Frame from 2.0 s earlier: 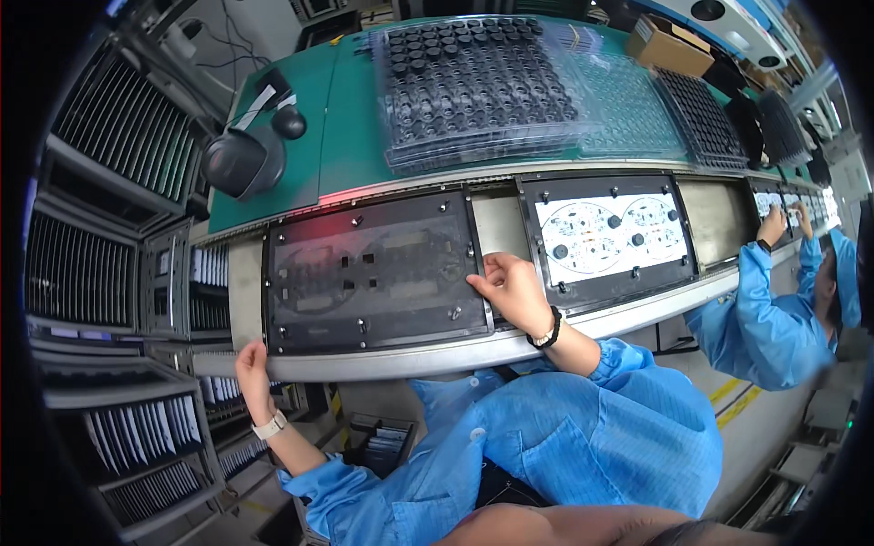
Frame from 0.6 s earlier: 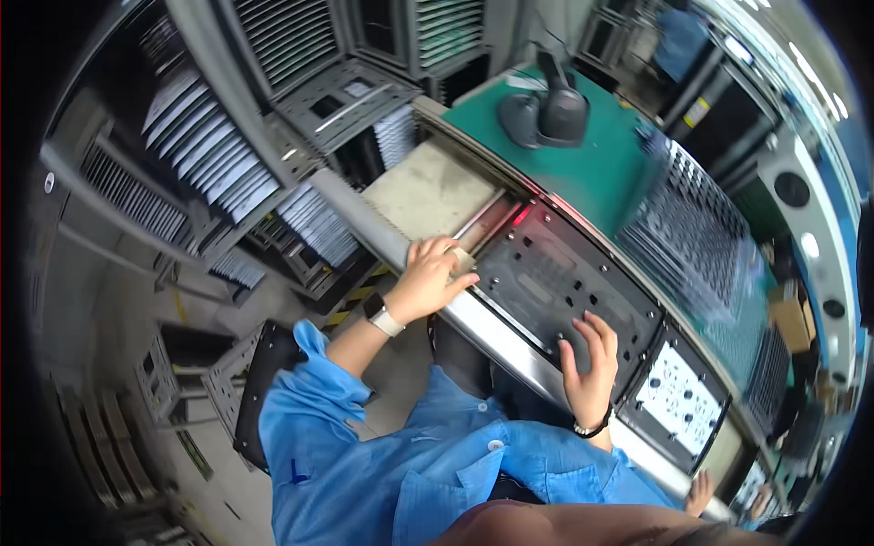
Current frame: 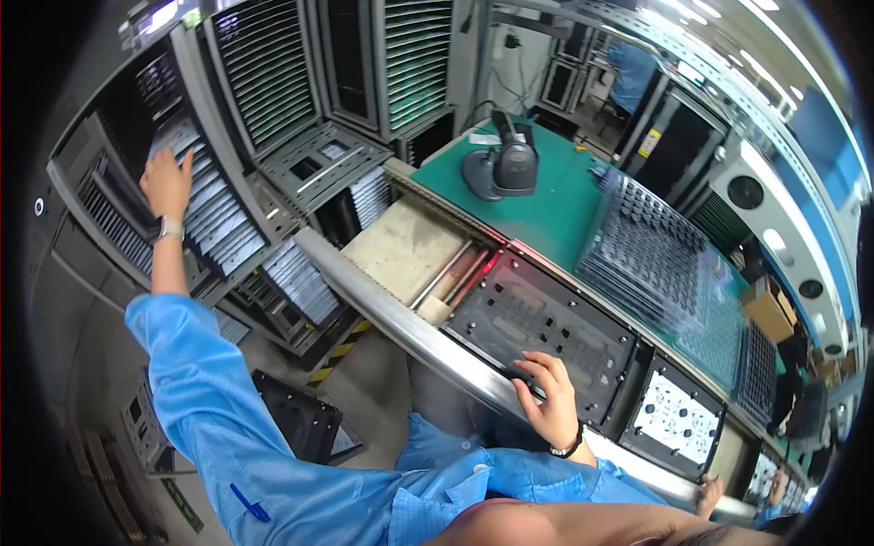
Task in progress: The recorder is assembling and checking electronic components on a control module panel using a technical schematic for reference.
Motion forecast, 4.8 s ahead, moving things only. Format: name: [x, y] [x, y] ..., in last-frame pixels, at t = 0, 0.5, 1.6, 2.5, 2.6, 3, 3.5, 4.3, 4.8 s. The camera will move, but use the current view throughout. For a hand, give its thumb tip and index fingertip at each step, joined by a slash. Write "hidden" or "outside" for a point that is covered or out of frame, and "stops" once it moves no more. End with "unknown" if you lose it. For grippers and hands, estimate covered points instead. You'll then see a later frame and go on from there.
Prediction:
white circuit board panel: [175, 142] [215, 294] [524, 291] [584, 340] [592, 352] [586, 346] [586, 350] stops
left hand: [178, 158]/[168, 149] [190, 367]/[193, 335] [518, 386]/[534, 371] [467, 372]/[477, 366] [470, 361]/[485, 346] [504, 340]/[511, 325] [496, 331]/[503, 324] [482, 343]/[491, 324] [489, 350]/[496, 329]
right hand: [520, 383]/[523, 364] [489, 399]/[485, 376] [537, 269]/[525, 272] [615, 346]/[599, 330] [623, 367]/[606, 354] [593, 371]/[580, 361] [585, 373]/[569, 366] [617, 417]/[624, 405] [605, 416]/[614, 405]

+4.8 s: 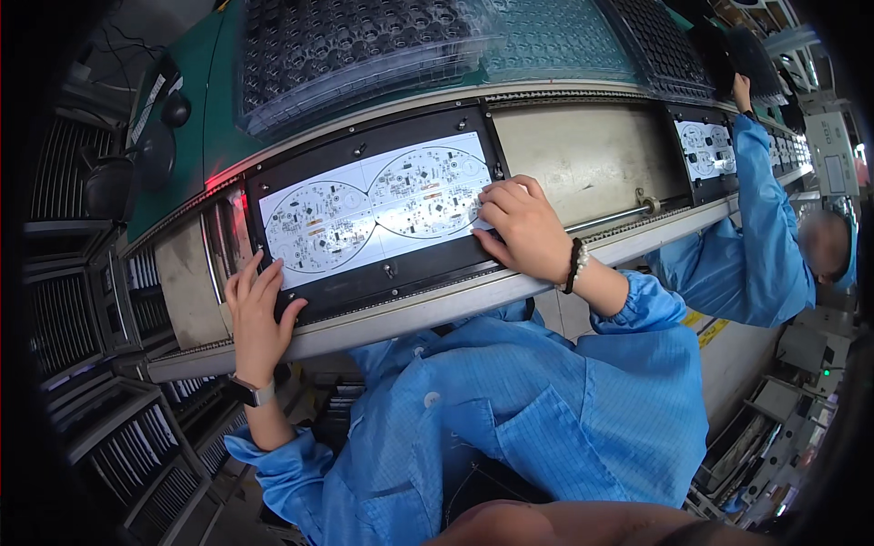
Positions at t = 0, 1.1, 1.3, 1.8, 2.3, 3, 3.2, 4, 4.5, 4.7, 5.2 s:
black carrier fixture: [378, 212] [381, 214] [384, 214] [400, 208] stops
white circuit board panel: [376, 209] [379, 210] [382, 209] [388, 205] [397, 203] stops
small round black component: hidden hidden hidden hidden outside [452, 15] [500, 134] [493, 161] stops
small round black component: hidden hidden hidden hidden hidden outside [304, 31] [346, 167] [369, 192] stops
left hand: [295, 299]/[279, 276] [287, 218]/[266, 198] [291, 215]/[271, 194] [412, 252]/[405, 244] [300, 34]/[298, 26] [283, 2]/outside [296, 43]/[308, 21] [344, 179]/[349, 155] [366, 205]/[370, 187] [368, 204]/[371, 185] [378, 205]/[374, 185]
right hand: [482, 234]/[481, 213] [436, 143]/[444, 122] [383, 155]/[380, 135] [378, 155]/[374, 149] outside [466, 22]/[439, 5] [507, 143]/[490, 126] [499, 171]/[492, 157] stops

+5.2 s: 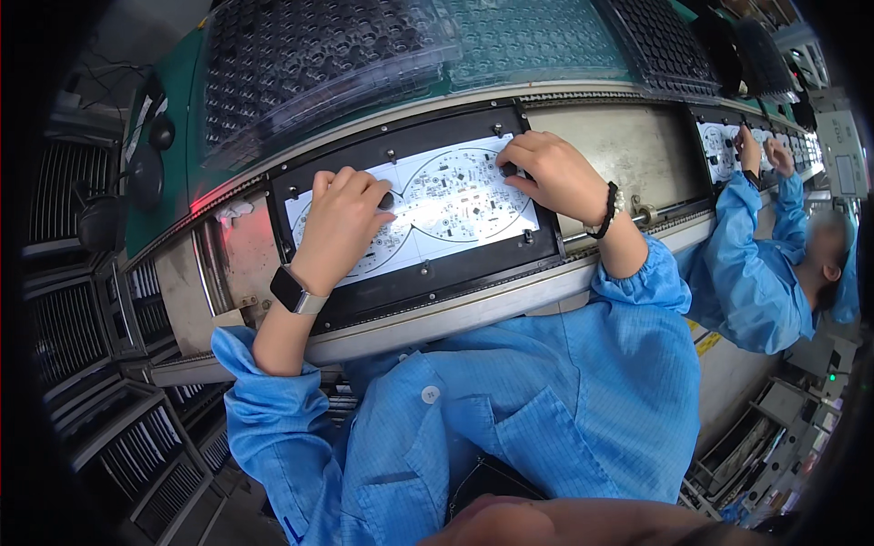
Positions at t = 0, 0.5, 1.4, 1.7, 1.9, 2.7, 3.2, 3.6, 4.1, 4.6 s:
small round black component: [385, 201] [362, 216] stops
small round black component: hidden [211, 60] [250, 220] [306, 252] [312, 255] stops
small round black component: hidden hidden [181, 97] [300, 228] [374, 231] [425, 218] [426, 215] [371, 267] stops
left hand: [389, 215]/[385, 193] [209, 65]/[209, 49] [253, 237]/[248, 206] [308, 262]/[306, 244] [315, 265]/[312, 250] [307, 271]/[304, 240] [255, 328]/[247, 315] [253, 350]/[245, 337] [271, 458]/[259, 454] [339, 512]/[331, 513]
right hand: [513, 181]/[506, 163] [379, 68]/[365, 44] [199, 100]/[183, 86] [361, 209]/[329, 195] [422, 227]/[400, 209] [450, 225]/[435, 203] [448, 223]/[447, 205] [416, 274]/[426, 229] unknown

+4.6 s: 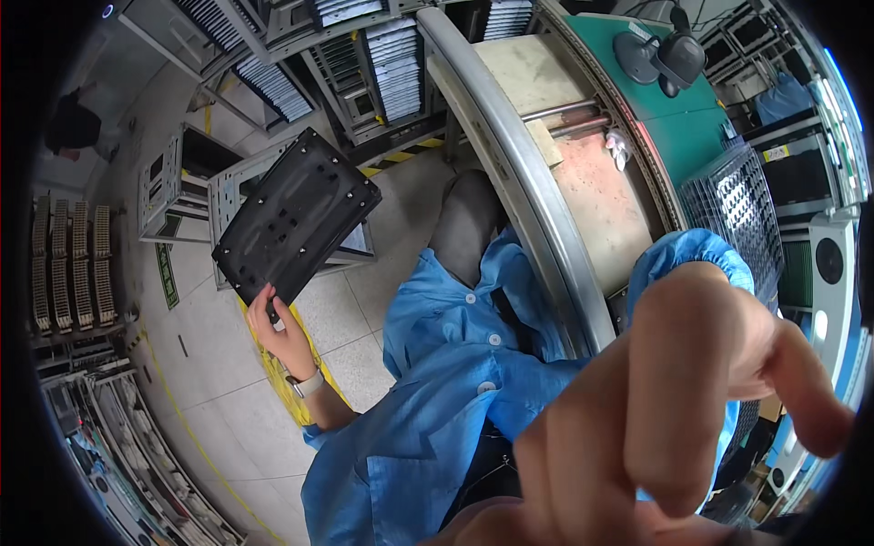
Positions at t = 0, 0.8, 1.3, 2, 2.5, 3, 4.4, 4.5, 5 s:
black carrier fixture: [296, 218] [298, 223] [298, 229] [362, 179] [586, 188] [585, 189] [613, 238] stops
white circuit board panel: hidden hidden hidden hidden hidden hidden outside outside [351, 24]
left hand: [275, 298]/[269, 285] [245, 291]/[236, 282] [247, 303]/[246, 300] [241, 246]/[239, 234] [503, 87]/[509, 83] [518, 88]/[526, 86] outside outside [316, 90]/[311, 69]
right hand: [816, 416]/[658, 494] [479, 192]/[400, 207] [352, 186]/[359, 174] [495, 182]/[509, 169] [631, 295]/[642, 299] [615, 286]/[626, 295] [574, 221]/[582, 220] [572, 220]/[579, 218] [557, 232]/[564, 229]

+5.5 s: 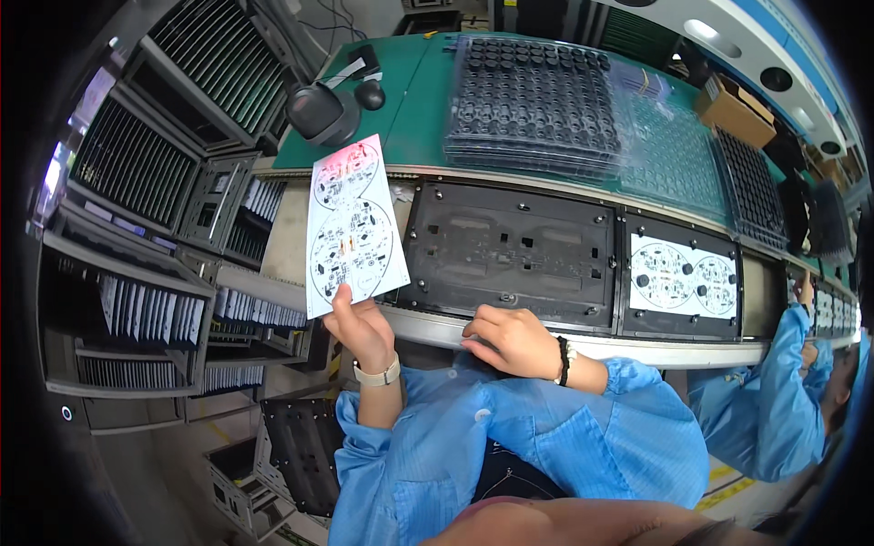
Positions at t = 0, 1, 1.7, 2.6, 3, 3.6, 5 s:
white circuit board panel: [351, 218] [341, 231] [497, 284] [524, 257] [519, 253] stops
left hand: [336, 287]/[329, 260] [337, 316]/[319, 284] [380, 289]/[407, 269] [425, 268]/[425, 255] [432, 273]/[430, 259] [435, 281]/[439, 265] [460, 199]/[449, 198]
right hand: [468, 346]/[474, 337] [464, 342]/[470, 333] [611, 275]/[605, 255] [592, 298]/[614, 279] [587, 291]/[601, 272] [581, 290]/[591, 285] [525, 225]/[537, 223]

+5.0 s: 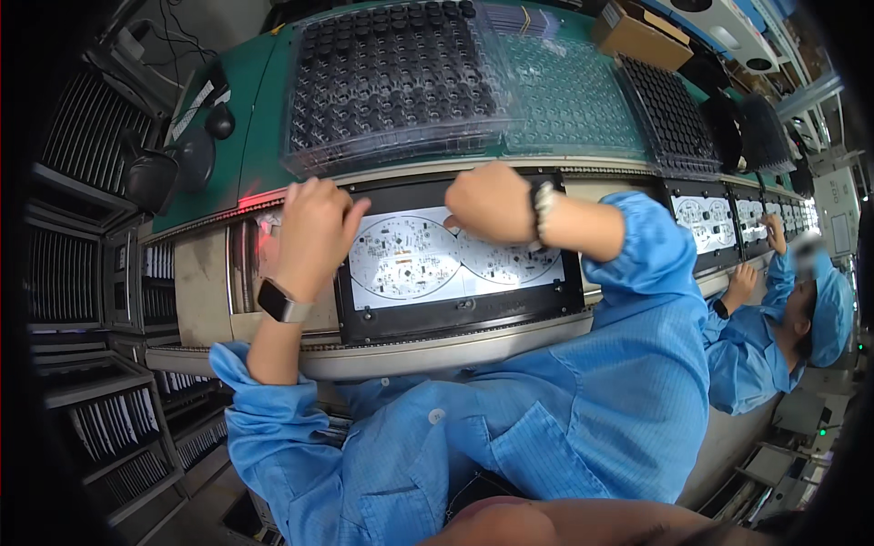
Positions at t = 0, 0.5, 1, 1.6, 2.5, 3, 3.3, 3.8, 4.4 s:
small round black component: hidden [428, 25] [490, 90] [547, 224] stops
small round black component: hidden hidden [293, 59] [362, 180] [435, 241] [438, 240] [441, 237] stops
left hand: [358, 201]/[343, 205] [299, 69]/[304, 54] [285, 67]/[289, 51] [356, 191]/[357, 159] [428, 252]/[437, 235] [431, 250]/[441, 234] [435, 246]/[445, 235] [376, 126]/[375, 114] [303, 64]/[306, 51]
right hand: [455, 211]/[470, 203] [429, 32]/[422, 19] [500, 97]/[478, 80] [552, 234]/[548, 220] [548, 233]/[547, 208] [546, 232]/[545, 215] [553, 227]/[552, 211] [407, 67]/[404, 52] [366, 48]/[365, 27]

